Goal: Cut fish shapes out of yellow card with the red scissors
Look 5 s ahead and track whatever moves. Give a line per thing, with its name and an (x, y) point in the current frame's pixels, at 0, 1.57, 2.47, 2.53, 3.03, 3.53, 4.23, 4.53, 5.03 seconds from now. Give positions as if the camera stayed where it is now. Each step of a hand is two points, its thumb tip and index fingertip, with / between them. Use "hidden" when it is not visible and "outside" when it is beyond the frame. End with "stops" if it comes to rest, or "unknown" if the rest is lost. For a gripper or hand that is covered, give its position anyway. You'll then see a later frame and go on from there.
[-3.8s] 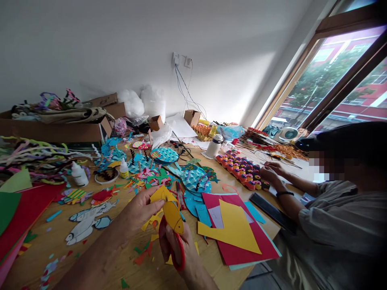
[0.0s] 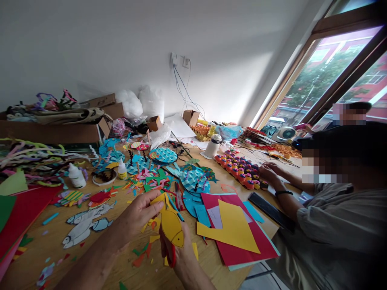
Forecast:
red-handled scissors: (172, 248) (156, 197) (162, 182) (162, 183) (142, 222) (144, 219) (147, 218) (150, 219) (152, 220)
yellow card fish: (171, 223) (139, 224) (120, 188) (120, 188) (110, 188) (114, 189) (116, 188) stops
left hand: (168, 202)/(167, 208) (147, 213)/(145, 215) (142, 182)/(141, 179) (139, 180)/(138, 180) (132, 177)/(134, 185) (133, 179)/(137, 188) (137, 179)/(139, 186) (139, 181)/(141, 181) (140, 181)/(142, 185)
right hand: (162, 228)/(162, 224) (152, 208)/(155, 203) (146, 180)/(154, 179) (147, 180)/(152, 182) (132, 214)/(135, 230) (134, 207)/(138, 226) (138, 206)/(145, 226) (143, 209)/(148, 227) (143, 210)/(147, 228)

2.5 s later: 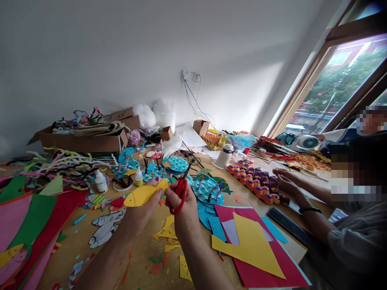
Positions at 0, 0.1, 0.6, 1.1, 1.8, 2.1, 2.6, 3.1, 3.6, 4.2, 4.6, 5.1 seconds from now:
red-handled scissors: (180, 190) (180, 191) (162, 228) (165, 225) (167, 224) (169, 226) (172, 227) (174, 228) (175, 229) (177, 231) (178, 233) (178, 234)
yellow card fish: (144, 194) (143, 194) (136, 194) (138, 195) (140, 194) (142, 194) (143, 193) (146, 194) (147, 194) (149, 194) (151, 195) (152, 195)
left hand: (162, 189)/(161, 186) (159, 188)/(158, 187) (154, 184)/(155, 192) (154, 186)/(157, 195) (158, 186)/(159, 193) (159, 188)/(161, 188) (160, 188)/(162, 192) (164, 190)/(165, 195) (164, 191)/(166, 196) (165, 192)/(166, 198) (167, 195)/(168, 202) (169, 198)/(168, 201)
right hand: (167, 187)/(172, 187) (167, 188)/(171, 190) (154, 219)/(157, 234) (156, 212)/(159, 231) (159, 212)/(164, 231) (162, 215)/(168, 233) (163, 216)/(167, 234) (166, 215)/(168, 235) (167, 215)/(169, 236) (169, 219)/(172, 240) (169, 222)/(172, 241) (170, 224)/(176, 242)

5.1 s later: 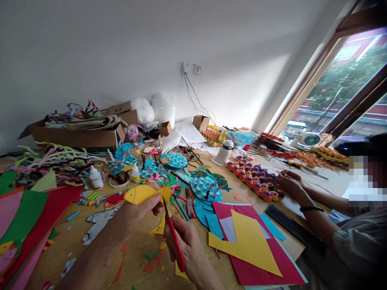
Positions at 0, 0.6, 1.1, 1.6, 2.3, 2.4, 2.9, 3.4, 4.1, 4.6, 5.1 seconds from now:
red-handled scissors: (173, 234) (173, 234) (173, 236) (173, 235) (173, 236) (174, 236) (174, 237) (174, 236) (175, 236) (178, 235) (198, 205)
yellow card fish: (145, 193) (146, 193) (146, 195) (147, 195) (149, 194) (149, 194) (150, 195) (149, 195) (151, 197) (149, 194) (161, 203)
left hand: (163, 196)/(162, 200) (163, 195)/(164, 195) (160, 197)/(162, 203) (159, 197)/(160, 206) (158, 199)/(157, 208) (158, 199)/(157, 209) (159, 199)/(157, 212) (160, 198)/(158, 210) (163, 200)/(161, 211) (164, 194)/(164, 198) (176, 202)/(172, 215)
right hand: (165, 223)/(170, 242) (165, 224)/(169, 244) (165, 228)/(171, 245) (165, 229)/(171, 246) (166, 232)/(175, 247) (166, 232)/(174, 247) (167, 230)/(176, 246) (167, 232)/(174, 247) (168, 231)/(175, 247) (170, 226)/(173, 244) (182, 205)/(188, 201)

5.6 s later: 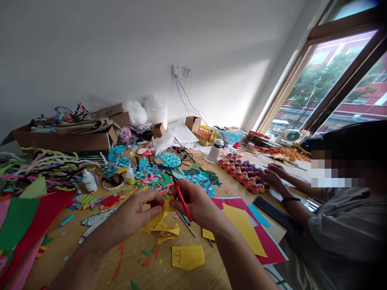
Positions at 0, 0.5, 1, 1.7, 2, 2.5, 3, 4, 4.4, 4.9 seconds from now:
red-handled scissors: (180, 195) (186, 214) (180, 228) (178, 229) (178, 230) (178, 230) stops
yellow card fish: (155, 216) (151, 210) (156, 208) (159, 214) (161, 214) (162, 214) (162, 216) stops
left hand: (163, 206)/(165, 211) (161, 194)/(156, 197) (163, 194)/(160, 198) (168, 198)/(166, 203) (168, 198)/(166, 204) (170, 197)/(165, 206) (170, 197)/(166, 208) (169, 199)/(166, 207) (170, 198)/(165, 207) (173, 199)/(167, 209)
right hand: (171, 204)/(176, 201) (177, 206)/(183, 217) (169, 222)/(177, 236) (167, 218)/(171, 237) (169, 218)/(170, 236) (171, 219)/(168, 236) (171, 220)/(166, 236) (171, 219)/(172, 238) (171, 221)/(171, 239) (172, 219)/(169, 237)

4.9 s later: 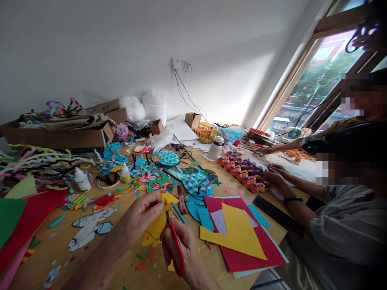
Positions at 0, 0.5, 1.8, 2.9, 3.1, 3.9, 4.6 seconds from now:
red-handled scissors: (174, 239) (173, 239) (173, 241) (172, 244) (172, 244) (172, 246) (173, 248)
yellow card fish: (157, 222) (156, 225) (156, 226) (150, 232) (148, 232) (145, 236) (141, 239)
left hand: (167, 203)/(161, 213) (166, 204)/(159, 214) (166, 205)/(159, 215) (164, 209)/(158, 218) (162, 209)/(154, 219) (160, 211)/(156, 222) (158, 215)/(147, 223)
right hand: (166, 225)/(163, 243) (168, 226)/(166, 246) (168, 228)/(167, 248) (164, 230)/(167, 251) (164, 230)/(167, 250) (162, 232)/(165, 253) (161, 237)/(166, 258)

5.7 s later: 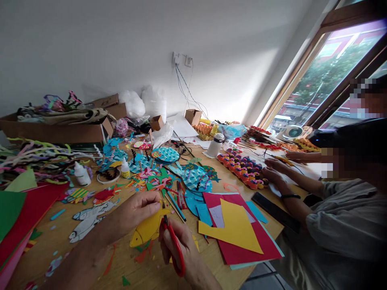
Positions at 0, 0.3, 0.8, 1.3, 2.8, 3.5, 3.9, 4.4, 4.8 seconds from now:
red-handled scissors: (173, 240) (173, 239) (173, 238) (172, 239) (173, 241) (172, 243) (173, 243) (172, 242) (182, 214)
yellow card fish: (149, 227) (149, 227) (148, 228) (144, 230) (149, 228) (142, 233) (143, 233) (142, 233) (144, 224)
left hand: (162, 204)/(153, 214) (161, 204)/(152, 214) (161, 205)/(150, 214) (159, 207)/(148, 216) (162, 206)/(152, 215) (160, 211)/(149, 219) (159, 212)/(150, 220) (159, 212)/(148, 220) (159, 201)/(151, 213)
right hand: (164, 227)/(162, 244) (165, 225)/(164, 244) (162, 226)/(165, 246) (160, 230)/(168, 249) (166, 228)/(165, 248) (160, 230)/(165, 251) (161, 230)/(165, 250) (162, 232)/(166, 252) (169, 221)/(171, 219)

